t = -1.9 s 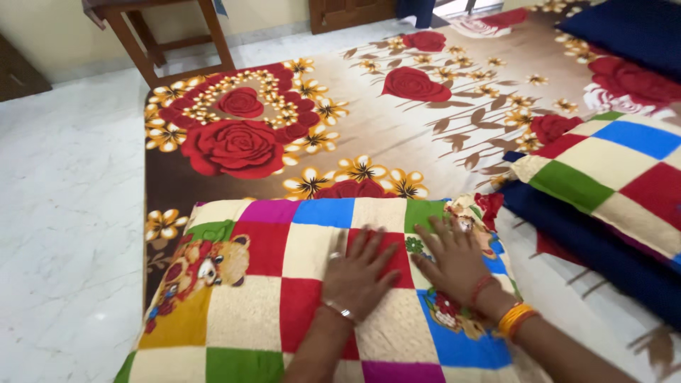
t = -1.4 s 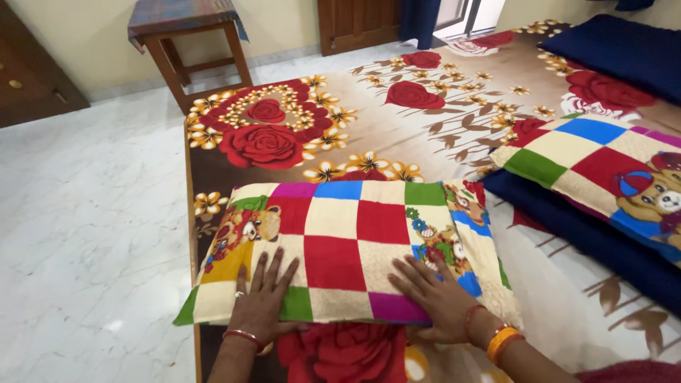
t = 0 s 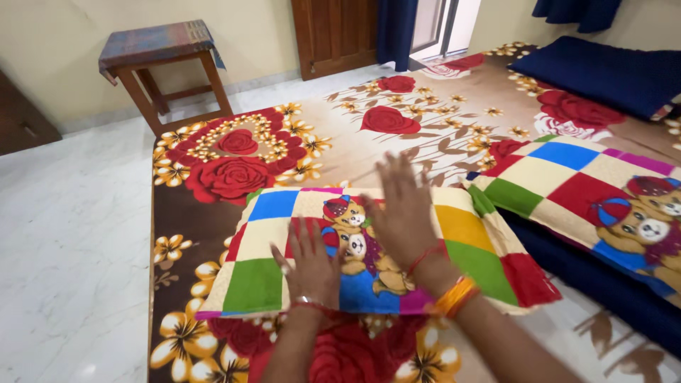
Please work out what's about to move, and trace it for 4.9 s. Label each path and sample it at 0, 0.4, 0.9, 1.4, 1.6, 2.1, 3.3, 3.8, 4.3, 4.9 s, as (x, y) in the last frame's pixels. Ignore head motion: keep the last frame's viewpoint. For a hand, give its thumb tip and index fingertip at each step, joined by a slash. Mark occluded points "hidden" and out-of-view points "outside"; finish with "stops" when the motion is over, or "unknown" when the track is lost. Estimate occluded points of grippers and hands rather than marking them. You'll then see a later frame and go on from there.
multicolored checkered pillow with teddy bear print: (370, 251) (370, 251) (364, 252) (345, 286) stops
left hand: (344, 248)/(317, 221) (294, 284)/(274, 256) (243, 262)/(243, 259) (241, 312)/(211, 292) (242, 286)/(202, 265) (266, 286)/(235, 261) (276, 279)/(249, 250) (314, 301)/(295, 265) (364, 283)/(340, 246) (384, 277)/(365, 245)
right hand: (363, 198)/(379, 161) (374, 274)/(378, 242) (484, 231)/(497, 219) (369, 227)/(382, 196) (308, 246)/(319, 209) (278, 244)/(286, 216) (313, 246)/(313, 225) (324, 304)/(318, 271) (393, 298)/(389, 261) (434, 270)/(441, 244)

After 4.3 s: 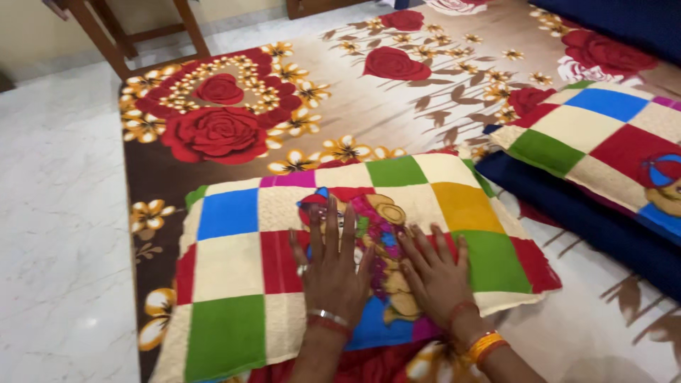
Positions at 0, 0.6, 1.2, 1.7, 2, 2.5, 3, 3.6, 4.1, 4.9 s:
left hand: (371, 249)/(345, 208) (389, 240)/(369, 206) (390, 234)/(366, 202) (358, 159)/(325, 121) (351, 187)/(332, 170) (263, 190)/(237, 174) (241, 211)/(213, 184) (244, 276)/(216, 255) (284, 270)/(256, 240) (352, 265)/(329, 225)
right hand: (399, 263)/(396, 223) (440, 232)/(448, 205) (413, 209)/(406, 193) (398, 189)/(397, 171) (389, 114)/(394, 93) (313, 147)/(309, 125) (256, 185)/(258, 163) (237, 249)/(239, 211) (291, 245)/(289, 208) (383, 294)/(380, 252)

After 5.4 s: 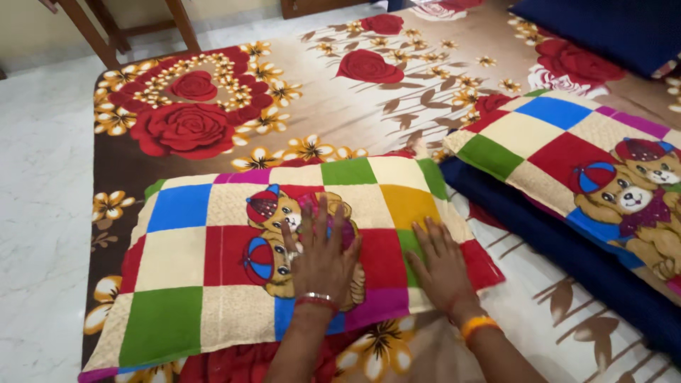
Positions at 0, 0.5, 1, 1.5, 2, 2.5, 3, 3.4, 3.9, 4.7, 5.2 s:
left hand: (359, 241)/(339, 204) (375, 245)/(358, 209) (351, 214)/(333, 187) (349, 216)/(333, 189) (347, 221)/(330, 193) (349, 219)/(334, 190) (368, 219)/(345, 183) (349, 262)/(324, 228) (283, 256)/(257, 219) (180, 207)/(133, 180) (152, 215)/(113, 200)
right hand: (408, 257)/(414, 224) (395, 232)/(407, 202) (376, 180)/(390, 153) (334, 156)/(335, 132) (375, 146)/(385, 127) (417, 183)/(435, 157) (420, 216)/(450, 185) (380, 240)/(400, 203) (309, 227)/(322, 187) (282, 218)/(285, 199) (236, 209)/(241, 196)

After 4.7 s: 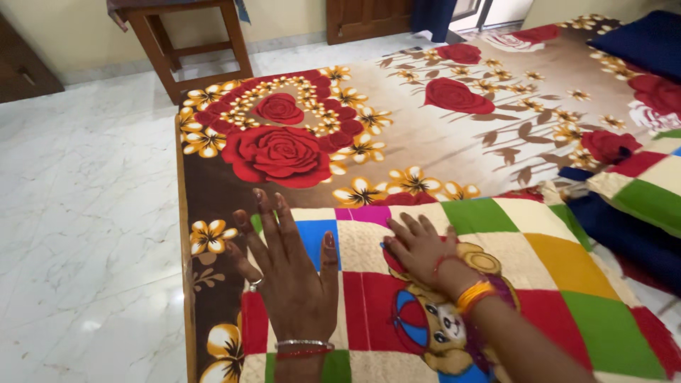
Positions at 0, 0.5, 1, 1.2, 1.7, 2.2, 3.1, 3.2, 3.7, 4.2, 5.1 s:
multicolored checkered pillow with teddy bear print: (436, 300) (436, 300) (436, 300) (436, 300) (436, 300) (436, 300) (436, 300) (436, 300) (436, 300) (436, 300) (426, 290)
left hand: (325, 245)/(277, 211) (279, 249)/(235, 229) (246, 276)/(192, 257) (294, 282)/(262, 257) (320, 332)/(273, 305) (395, 327)/(368, 288) (387, 276)/(357, 239) (394, 281)/(367, 247) (435, 304)/(404, 256) (428, 331)/(395, 281) (305, 364)/(317, 322)
right hand: (392, 254)/(389, 230) (340, 240)/(337, 223) (296, 263)/(282, 235) (293, 238)/(299, 196) (342, 330)/(348, 275) (424, 293)/(435, 247) (376, 240)/(363, 226) (379, 185)/(382, 166) (444, 211)/(448, 187) (503, 294)/(522, 252) (566, 347)/(562, 290)

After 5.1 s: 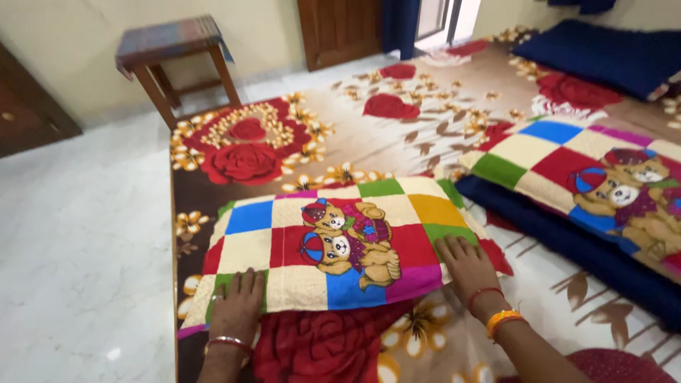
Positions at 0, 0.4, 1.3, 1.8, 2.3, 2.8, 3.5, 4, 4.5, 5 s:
multicolored checkered pillow with teddy bear print: (340, 247) (348, 195) (358, 253) stops
left hand: (249, 300)/(258, 270) (222, 198)/(226, 189) (295, 235)/(286, 205) (354, 223)/(314, 195) (425, 243)/(396, 211) (434, 247)/(412, 219) (418, 256)/(399, 223) (367, 225)/(335, 197) (318, 239)/(292, 210) (232, 242)/(205, 221)
right hand: (445, 282)/(438, 239) (488, 175)/(470, 147) (474, 166)/(484, 132) (422, 258)/(434, 231) (446, 255)/(460, 229) (440, 237)/(444, 209) (426, 250)/(439, 218) (397, 246)/(410, 211) (339, 262)/(345, 233) (300, 262)/(307, 234)

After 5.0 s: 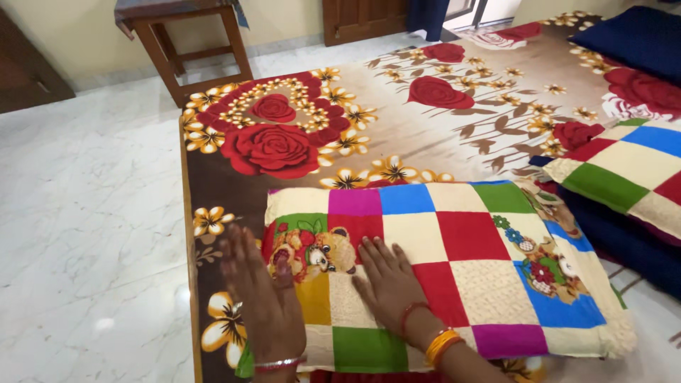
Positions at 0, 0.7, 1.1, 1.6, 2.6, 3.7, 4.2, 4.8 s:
left hand: (285, 263)/(248, 233) (263, 272)/(234, 250) (249, 255)/(197, 235) (272, 242)/(237, 220) (334, 242)/(308, 216) (417, 285)/(383, 241) (451, 288)/(421, 250) (462, 266)/(434, 234)
right hand: (351, 279)/(358, 244) (325, 255)/(330, 221) (296, 316)/(279, 291) (290, 252)/(286, 220) (356, 185)/(375, 151) (416, 294)/(420, 255) (500, 282)/(510, 243) (511, 261)/(517, 226)

